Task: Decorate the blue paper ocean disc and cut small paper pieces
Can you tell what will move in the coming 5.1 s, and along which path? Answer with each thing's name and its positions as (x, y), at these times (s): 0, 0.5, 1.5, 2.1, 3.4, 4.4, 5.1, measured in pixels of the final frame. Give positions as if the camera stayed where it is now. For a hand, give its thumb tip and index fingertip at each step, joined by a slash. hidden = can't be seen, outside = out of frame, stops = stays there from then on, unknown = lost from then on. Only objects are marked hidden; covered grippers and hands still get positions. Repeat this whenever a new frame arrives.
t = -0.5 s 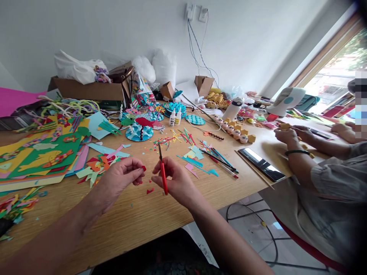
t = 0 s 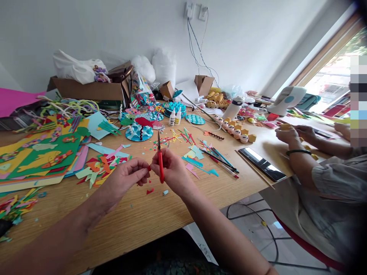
red-handled scissors: (161, 160) (160, 176) (158, 186) (157, 188) (157, 190) (156, 192) (155, 166)
small red paper piece: (149, 168) (145, 163) (147, 163) (143, 164) (143, 167) (139, 169) (142, 174)
left hand: (151, 170)/(152, 171) (147, 163)/(147, 166) (150, 165)/(149, 168) (145, 165)/(144, 168) (144, 169)/(145, 171) (142, 168)/(140, 172) (146, 174)/(142, 180)
right hand: (150, 167)/(155, 162) (150, 172)/(159, 177) (147, 181)/(161, 187) (147, 183)/(163, 189) (146, 186)/(161, 192) (145, 189)/(161, 196) (141, 176)/(150, 170)

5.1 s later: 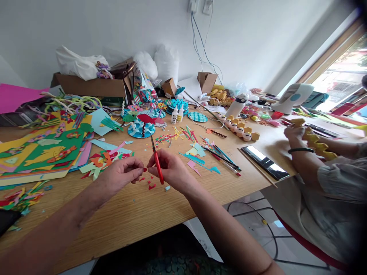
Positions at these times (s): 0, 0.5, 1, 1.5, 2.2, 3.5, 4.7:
red-handled scissors: (157, 162) (158, 159) (162, 162) (184, 147) (184, 144) (178, 150) (178, 151)
small red paper piece: (144, 169) (147, 167) (146, 164) (153, 150) (157, 143) hidden hidden
left hand: (148, 170)/(144, 175) (149, 166)/(149, 171) (149, 164)/(146, 171) (152, 150)/(150, 154) (156, 143)/(157, 146) (117, 157)/(122, 159) (124, 143)/(120, 146)
right hand: (144, 171)/(153, 166) (146, 165)/(154, 161) (150, 166)/(158, 164) (176, 144)/(181, 149) (179, 142)/(183, 147) (174, 148)/(177, 152) (174, 148)/(178, 151)

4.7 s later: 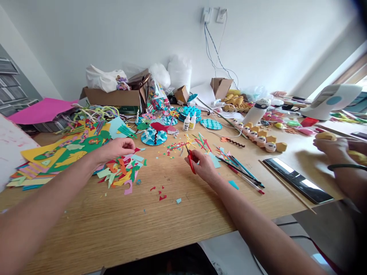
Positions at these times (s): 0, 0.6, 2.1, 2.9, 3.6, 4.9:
red-handled scissors: (190, 160) (173, 164) (173, 199) (174, 203) (174, 203) (173, 207)
red paper scrap: (138, 150) (160, 172) (163, 173) (159, 175) (156, 173) (159, 177)
left hand: (137, 151)/(134, 153) (162, 174)/(160, 174) (164, 177)/(166, 180) (160, 179)/(161, 182) (158, 178)/(157, 178) (159, 180)/(161, 181)
right hand: (186, 158)/(190, 161) (159, 170)/(168, 165) (164, 192)/(176, 197) (162, 197)/(178, 205) (162, 198)/(177, 207) (163, 201)/(179, 209)

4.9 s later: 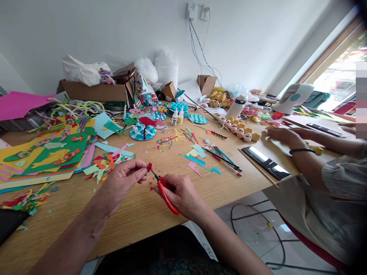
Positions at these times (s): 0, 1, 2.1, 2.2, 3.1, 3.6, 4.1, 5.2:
red-handled scissors: (163, 192) (163, 193) (159, 163) (162, 163) (161, 164) (160, 186) (160, 186) (161, 189)
red paper scrap: (149, 167) (141, 170) (149, 168) (150, 167) (150, 168) (144, 164) (143, 165) (137, 172)
left hand: (149, 169)/(151, 171) (143, 169)/(140, 173) (151, 166)/(150, 172) (151, 167)/(151, 170) (153, 170)/(152, 173) (146, 165)/(146, 168) (146, 166)/(145, 168) (140, 172)/(136, 176)
right hand: (154, 188)/(169, 194) (151, 189)/(164, 197) (147, 170)/(155, 165) (148, 169)/(156, 163) (149, 167)/(156, 165) (151, 183)/(164, 185) (149, 183)/(164, 187) (154, 189)/(163, 192)

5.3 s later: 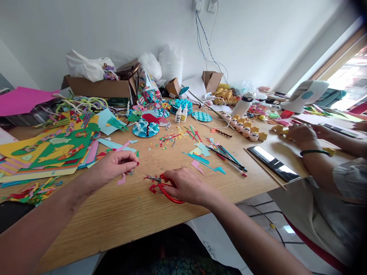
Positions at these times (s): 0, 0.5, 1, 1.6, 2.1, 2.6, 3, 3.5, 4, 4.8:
red-handled scissors: (165, 186) (168, 173) (170, 171) (171, 167) (170, 171) (169, 172) (169, 173) (169, 172) (168, 172) (171, 157)
red paper scrap: (138, 163) (163, 144) (162, 144) hidden hidden hidden hidden hidden hidden hidden
pointed red paper scrap: hidden hidden hidden hidden hidden hidden hidden hidden (103, 152) (127, 148)
left hand: (142, 165)/(137, 168) (162, 143)/(161, 147) (163, 141)/(162, 145) (140, 155)/(140, 158) (123, 155)/(125, 157) (118, 151)/(123, 154) (100, 159)/(103, 162) (101, 156)/(104, 157) (99, 154)/(99, 153) (129, 150)/(121, 150)
right hand: (159, 187)/(168, 187) (166, 175)/(170, 174) (168, 175)/(172, 174) (167, 168)/(168, 168) (168, 172)/(169, 172) (168, 174)/(169, 174) (167, 174)/(168, 174) (167, 173)/(168, 173) (167, 173)/(168, 174) (162, 164)/(167, 160)

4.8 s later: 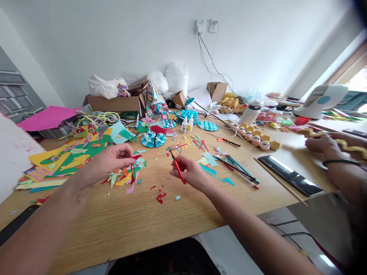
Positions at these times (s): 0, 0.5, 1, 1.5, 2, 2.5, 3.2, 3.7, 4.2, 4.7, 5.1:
red-handled scissors: (177, 167) (169, 197) (172, 207) (196, 205) (191, 175) (181, 188) (176, 196) (177, 198) (174, 201) stops
pointed red paper scrap: (136, 157) (140, 160) (160, 167) (177, 169) (179, 180) (164, 168) (168, 170) (166, 174) (157, 175) (158, 178) (159, 179)
left hand: (138, 160)/(131, 160) (143, 165)/(138, 166) (162, 173)/(157, 173) (182, 173)/(175, 172) (182, 183)/(178, 184) (167, 171)/(165, 172) (168, 175)/(167, 175) (167, 176)/(166, 176) (160, 177)/(158, 176) (161, 180)/(160, 180) (161, 181)/(160, 181)
right hand: (168, 173)/(174, 170) (159, 188)/(155, 204) (169, 194)/(161, 211) (195, 190)/(185, 205) (178, 179)/(186, 175) (173, 183)/(182, 189) (167, 189)/(179, 195) (166, 192)/(182, 201) (162, 196)/(178, 205) stops

